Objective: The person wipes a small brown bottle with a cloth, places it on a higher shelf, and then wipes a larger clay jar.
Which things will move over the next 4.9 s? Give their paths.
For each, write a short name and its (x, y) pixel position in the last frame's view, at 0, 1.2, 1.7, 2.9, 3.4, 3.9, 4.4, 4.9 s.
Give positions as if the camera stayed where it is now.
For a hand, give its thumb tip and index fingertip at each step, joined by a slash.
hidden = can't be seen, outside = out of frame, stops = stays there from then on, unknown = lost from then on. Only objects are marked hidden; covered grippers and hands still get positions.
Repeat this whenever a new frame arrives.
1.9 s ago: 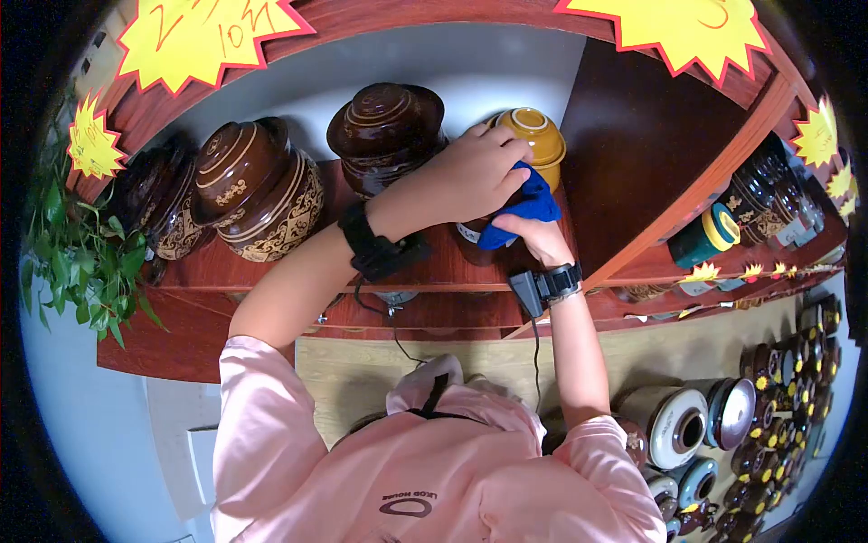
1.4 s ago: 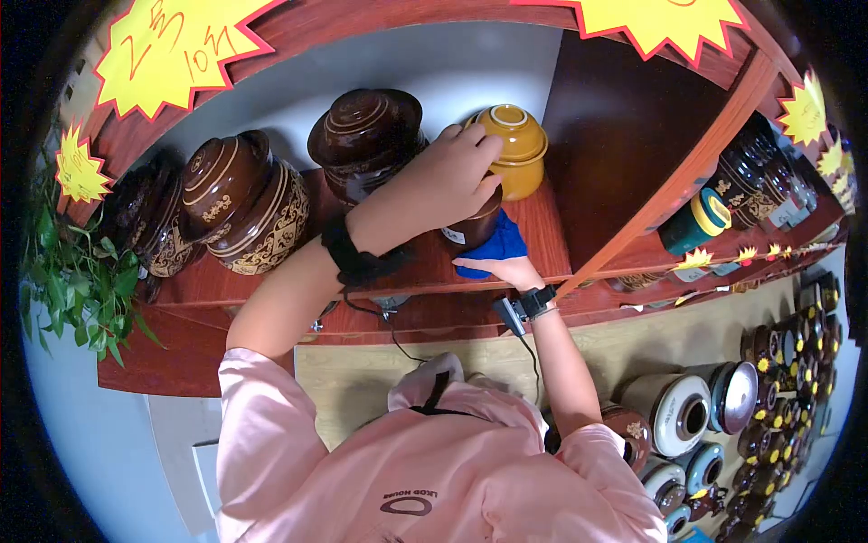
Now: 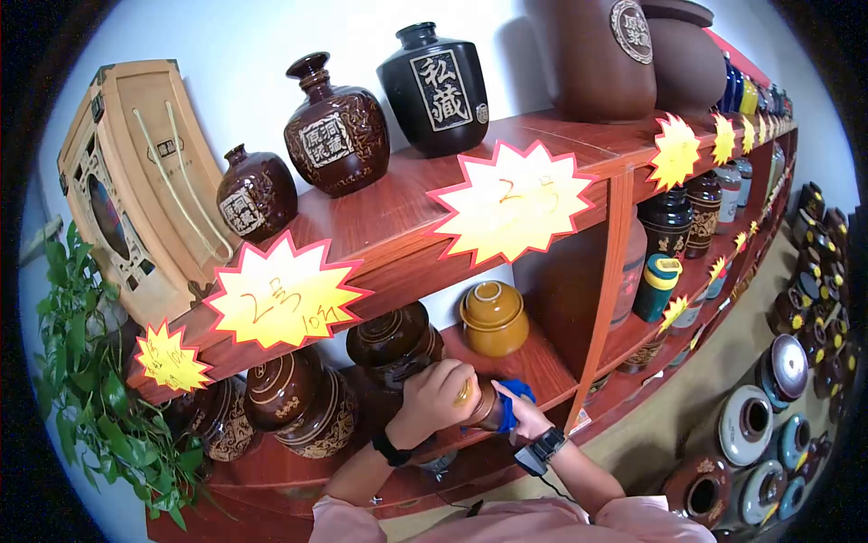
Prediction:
brown bottle with gold cap: (481, 403) (471, 426) (518, 419) (529, 422) (584, 403) (774, 167) (604, 21) (537, 44)
blue cloth: (514, 400) (488, 384) (502, 382) stops
left hand: (471, 380)/(469, 373) (448, 401)/(443, 398) (520, 398)/(513, 383) (535, 465)/(525, 395) (562, 468)/(558, 363) (496, 431)/(499, 424) (483, 434)/(487, 427) (456, 428)/(461, 420)
right hand: (493, 380)/(491, 389) (484, 402)/(481, 378) (504, 451)/(540, 394) (507, 441)/(541, 398) (562, 393)/(592, 358) unknown

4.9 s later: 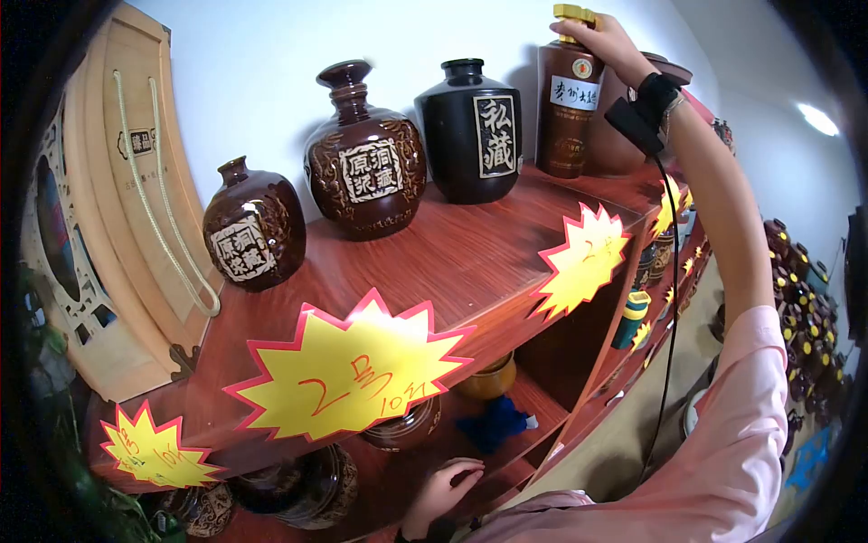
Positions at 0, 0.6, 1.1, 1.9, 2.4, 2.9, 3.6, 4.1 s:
brown bottle with gold cap: (570, 102) (548, 114) (547, 118) (559, 170) stops
right hand: (555, 28)/(558, 31) (525, 50)/(529, 51) (520, 52)/(535, 42) (623, 73)/(601, 74) (602, 428)/(598, 404) (605, 388)/(599, 388) (574, 413)/(570, 410) (513, 448)/(507, 418)

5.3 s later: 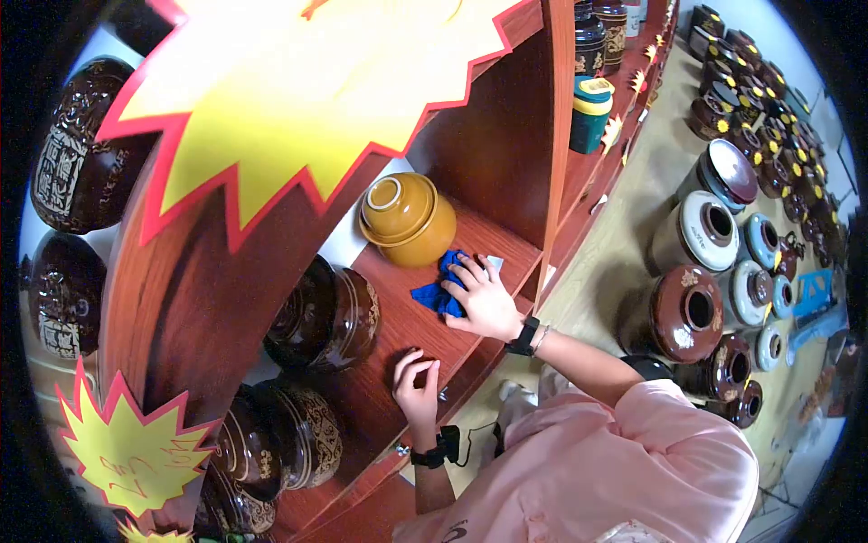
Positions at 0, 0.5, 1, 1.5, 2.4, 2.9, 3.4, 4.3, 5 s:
blue cloth: (445, 288) (462, 295) (463, 297) (467, 294) (629, 227) (647, 148) (645, 126) (632, 98) (621, 101)
left hand: (435, 362)/(429, 363) (448, 359)/(425, 350) (456, 353)/(428, 344) (460, 352)/(432, 341) (555, 237)/(504, 238) (540, 211)/(507, 251) (552, 201)/(530, 217) (604, 114)/(574, 114) (616, 122)/(587, 126)
right hand: (447, 317)/(447, 283) (475, 331)/(463, 305) (475, 333)/(462, 304) (477, 330)/(468, 306) (637, 242)/(619, 233) (658, 150)/(640, 148) (659, 114)/(637, 119) (637, 76)/(626, 86) (621, 79)/(614, 90)

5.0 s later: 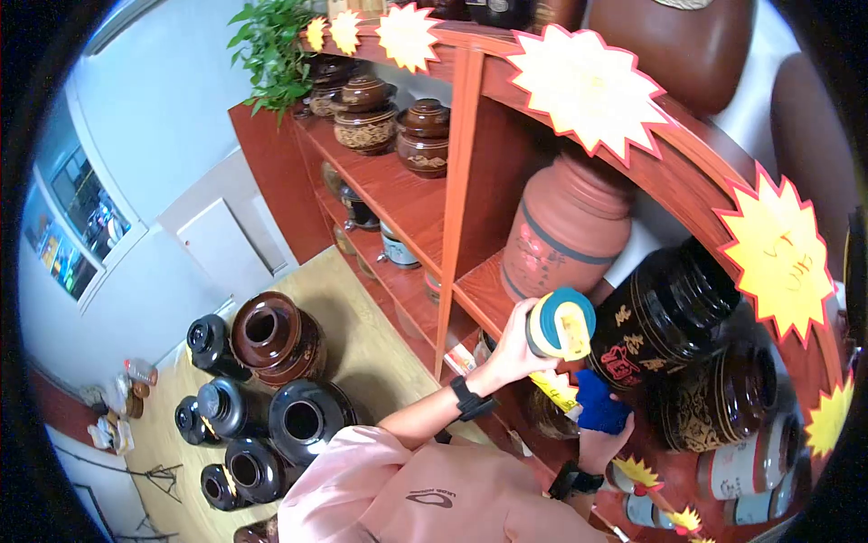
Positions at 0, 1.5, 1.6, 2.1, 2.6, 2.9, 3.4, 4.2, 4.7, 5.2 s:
blue cloth: (599, 405) (532, 344) (529, 341) (533, 346) (512, 368) (555, 353) (626, 229) (596, 182) (578, 159) (567, 170)
green cup with yellow-trimmed lid: (559, 327) (401, 187) (407, 182) (422, 177) stops
left hand: (556, 360)/(539, 301) (419, 207)/(386, 184) (424, 201)/(392, 179) (435, 196)/(406, 174) (424, 198)/(395, 176) (447, 242)/(437, 215) (576, 207)/(550, 139) (597, 205)/(567, 159) (597, 212)/(569, 144) (583, 204)/(572, 158)
right hand: (632, 413)/(615, 397) (570, 347)/(550, 336) (566, 343)/(545, 334) (566, 352)/(549, 342) (545, 383)/(531, 365) (581, 378)/(576, 351) (638, 221)/(644, 214) (615, 163)/(625, 153) (558, 158)/(577, 148) (556, 178)/(568, 147)

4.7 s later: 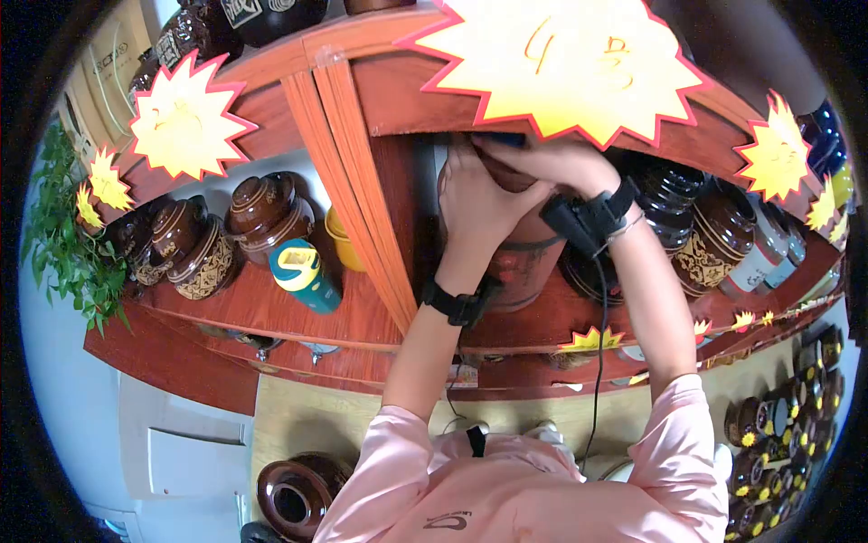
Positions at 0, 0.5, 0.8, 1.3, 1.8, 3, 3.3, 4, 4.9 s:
blue cloth: (502, 140) (499, 161) (508, 184) (505, 205) (527, 288) (557, 230) (557, 248) (591, 252) (567, 218)
left hand: (552, 184)/(463, 125) (525, 183)/(482, 141) (526, 213)/(453, 142) (522, 277)/(464, 194) (503, 258)/(486, 182) (533, 182)/(520, 141) stops
right hand: (483, 155)/(484, 126) (492, 180)/(481, 133) (500, 193)/(481, 155) (498, 252)/(493, 213) (503, 314)/(510, 283) (522, 258)/(569, 212) (522, 287)/(567, 242) (570, 263)/(607, 228) (538, 246)/(588, 201)

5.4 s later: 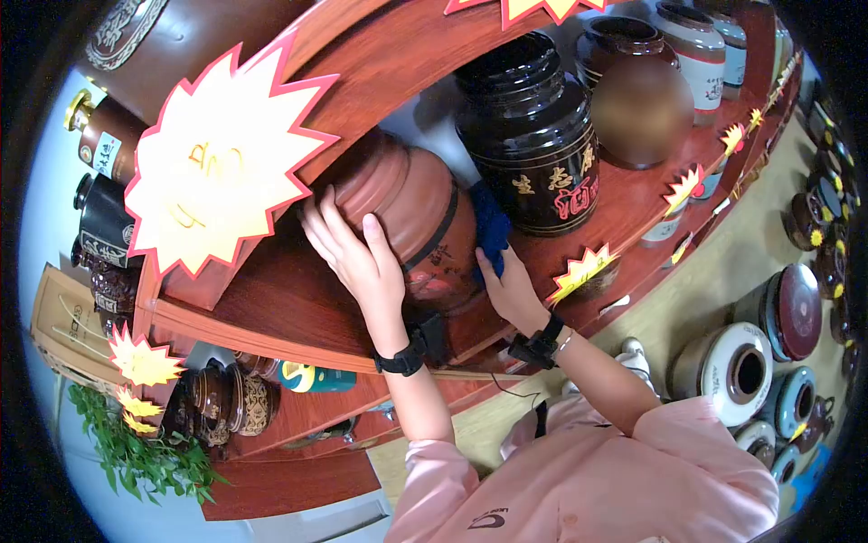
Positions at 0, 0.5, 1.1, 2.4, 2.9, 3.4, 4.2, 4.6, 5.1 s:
blue cloth: (490, 228) (476, 208) (426, 178) (418, 161) (450, 177) (497, 230) (473, 274) (499, 291) (423, 259)
right hand: (480, 252)/(483, 242) (462, 224)/(462, 216) (418, 214)/(428, 168) (408, 180)/(415, 158) (440, 193)/(444, 180) (489, 233)/(491, 236) (479, 317)/(459, 271) (496, 308)/(497, 252) (437, 307)/(412, 289)

